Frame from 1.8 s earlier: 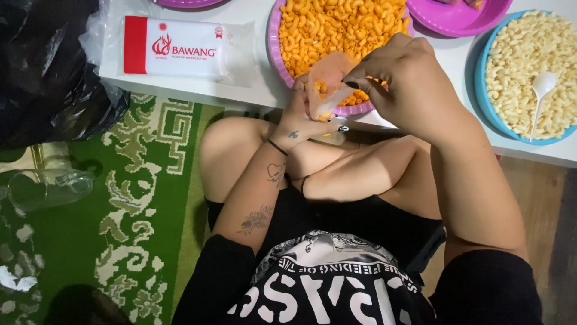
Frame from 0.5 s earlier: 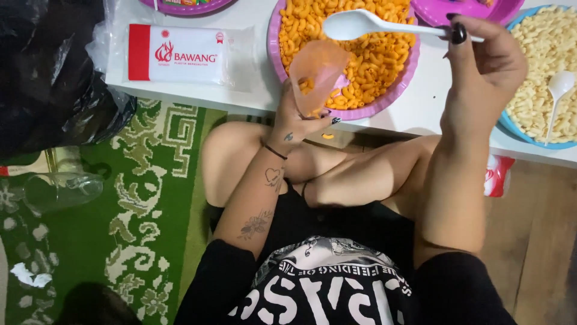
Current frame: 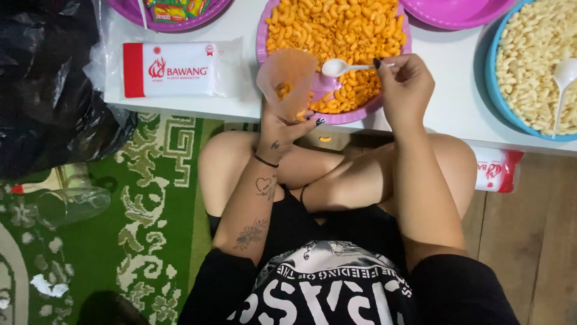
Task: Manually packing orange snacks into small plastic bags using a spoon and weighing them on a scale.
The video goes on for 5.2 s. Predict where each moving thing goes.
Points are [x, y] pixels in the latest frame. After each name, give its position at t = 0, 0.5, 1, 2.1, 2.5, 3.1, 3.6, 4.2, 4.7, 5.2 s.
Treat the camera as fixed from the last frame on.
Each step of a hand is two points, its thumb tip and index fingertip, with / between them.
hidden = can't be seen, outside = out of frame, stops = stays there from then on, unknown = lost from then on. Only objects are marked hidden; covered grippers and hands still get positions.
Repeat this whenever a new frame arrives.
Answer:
small clear plastic bag with orange snacks: [288, 83] [285, 81] [291, 80] [317, 90] [313, 88] [314, 88] [316, 86] [316, 85] [313, 89] [310, 88]
white plastic spoon: [353, 67] [347, 69] [356, 63] [331, 85] [315, 95] [314, 94] [312, 96] [312, 97] [310, 93] [306, 95]
left hand: [313, 124]/[291, 84] [314, 119]/[303, 92] [320, 118]/[301, 84] [322, 127]/[299, 85] stops
right hand: [384, 67]/[387, 65] [378, 68]/[383, 67] [393, 69]/[398, 65] [362, 71]/[360, 66] [341, 85]/[341, 81] [335, 90]/[336, 86] [333, 93]/[337, 91] [335, 95]/[334, 91] [333, 94]/[330, 92] [331, 97]/[326, 94]

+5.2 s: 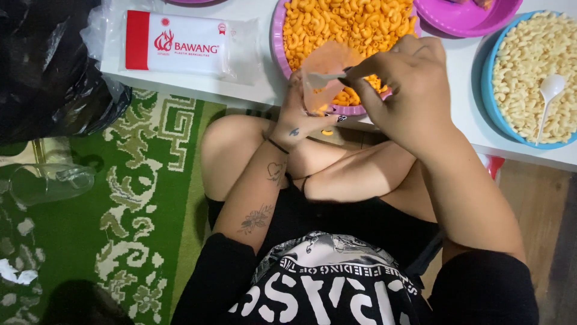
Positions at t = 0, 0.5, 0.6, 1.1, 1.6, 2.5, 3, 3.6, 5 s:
small clear plastic bag with orange snacks: [325, 76] [331, 72] [332, 72] [333, 71] [314, 64] [307, 62] [318, 62] [327, 71] [327, 67]
white plastic spoon: [334, 77] [337, 78] [336, 78] [340, 76] [408, 18] [360, 68] [427, 33] [349, 67] [331, 77]
left hand: [333, 117]/[314, 73] [333, 118]/[315, 72] [333, 117]/[315, 72] [332, 118]/[312, 71] [324, 106]/[305, 70] [324, 105]/[300, 66] [326, 106]/[300, 66] [332, 111]/[307, 66] [330, 110]/[303, 64]
right hand: [359, 81]/[357, 78] [360, 81]/[357, 77] [360, 81]/[356, 78] [363, 77]/[361, 75] [466, 30]/[478, 30] [395, 69]/[397, 68] [493, 40]/[504, 39] [380, 58]/[385, 59] [348, 80]/[350, 82]

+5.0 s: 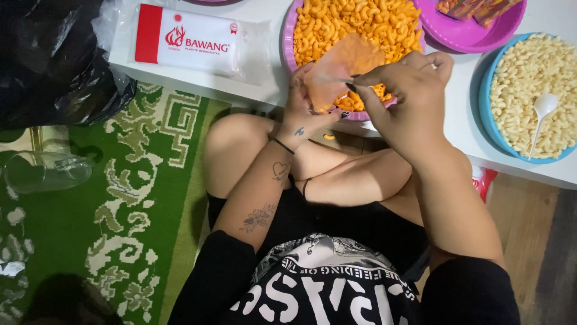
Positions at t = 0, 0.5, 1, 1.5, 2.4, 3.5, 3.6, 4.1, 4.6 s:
small clear plastic bag with orange snacks: [335, 72] [326, 71] [332, 67] [339, 76] [315, 60] [318, 59] [318, 59] [329, 64] [338, 69]
white plastic spoon: [343, 80] [397, 49] [398, 48] [406, 71] [406, 62] [370, 87] [371, 87] [429, 46] [368, 67]
left hand: [336, 114]/[312, 68] [334, 112]/[312, 67] [329, 110]/[312, 70] [333, 118]/[317, 70] [319, 105]/[304, 68] [315, 104]/[299, 66] [316, 104]/[300, 66] [325, 107]/[307, 65] [327, 112]/[313, 67]
right hand: [359, 84]/[361, 85] [456, 61]/[471, 59] [445, 75]/[454, 71] [446, 92]/[458, 85] [457, 71]/[469, 61] [406, 77]/[409, 78] [411, 77]/[412, 77] [497, 40]/[502, 35] [406, 51]/[412, 47]

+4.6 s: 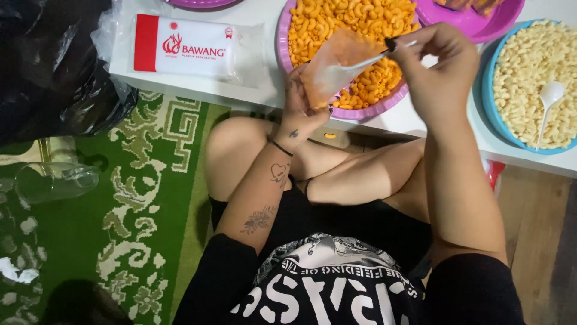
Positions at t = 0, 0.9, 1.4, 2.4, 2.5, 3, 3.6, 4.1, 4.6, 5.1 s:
small clear plastic bag with orange snacks: [334, 68] [332, 71] [330, 68] [316, 63] [314, 62] [324, 64] [338, 75] [334, 74] [324, 67] [317, 62]
white plastic spoon: [361, 66] [349, 79] [449, 28] [367, 86] [367, 84] [418, 63] [356, 68] [347, 72] [412, 57] [362, 84]
left hand: [324, 112]/[308, 67] [330, 113]/[309, 67] [329, 113]/[306, 68] [323, 107]/[305, 69] [323, 107]/[304, 69] [326, 105]/[302, 69] [336, 112]/[313, 70] [331, 109]/[310, 69] [321, 107]/[302, 70] [320, 105]/[299, 68]
right hand: [399, 47]/[405, 44] [373, 76]/[376, 70] [517, 35]/[519, 34] [403, 74]/[404, 73] [406, 74]/[406, 72] [479, 56]/[484, 50] [393, 50]/[400, 49] [368, 64]/[379, 63] [468, 66]/[477, 63] [394, 78]/[398, 75]

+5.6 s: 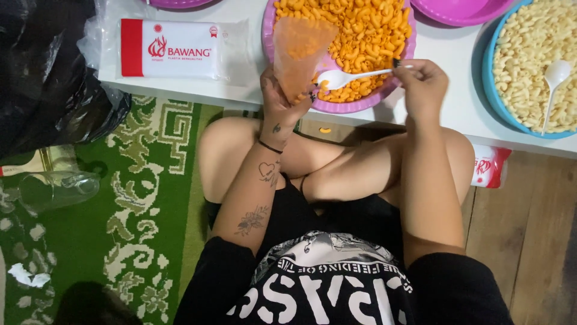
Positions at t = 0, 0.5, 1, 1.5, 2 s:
small clear plastic bag with orange snacks: [299, 56] [312, 67] [318, 69] [314, 65] [319, 68]
white plastic spoon: [357, 76] [402, 34] [323, 61] [324, 70] [318, 70]
left hand: [308, 101]/[284, 67] [313, 104]/[288, 67] [320, 105]/[290, 65] [311, 101]/[287, 66] [316, 105]/[293, 67]
right hand: [400, 72]/[403, 65] [474, 18]/[483, 14] [359, 47]/[366, 49] [349, 63]/[361, 64] [340, 73]/[349, 69]

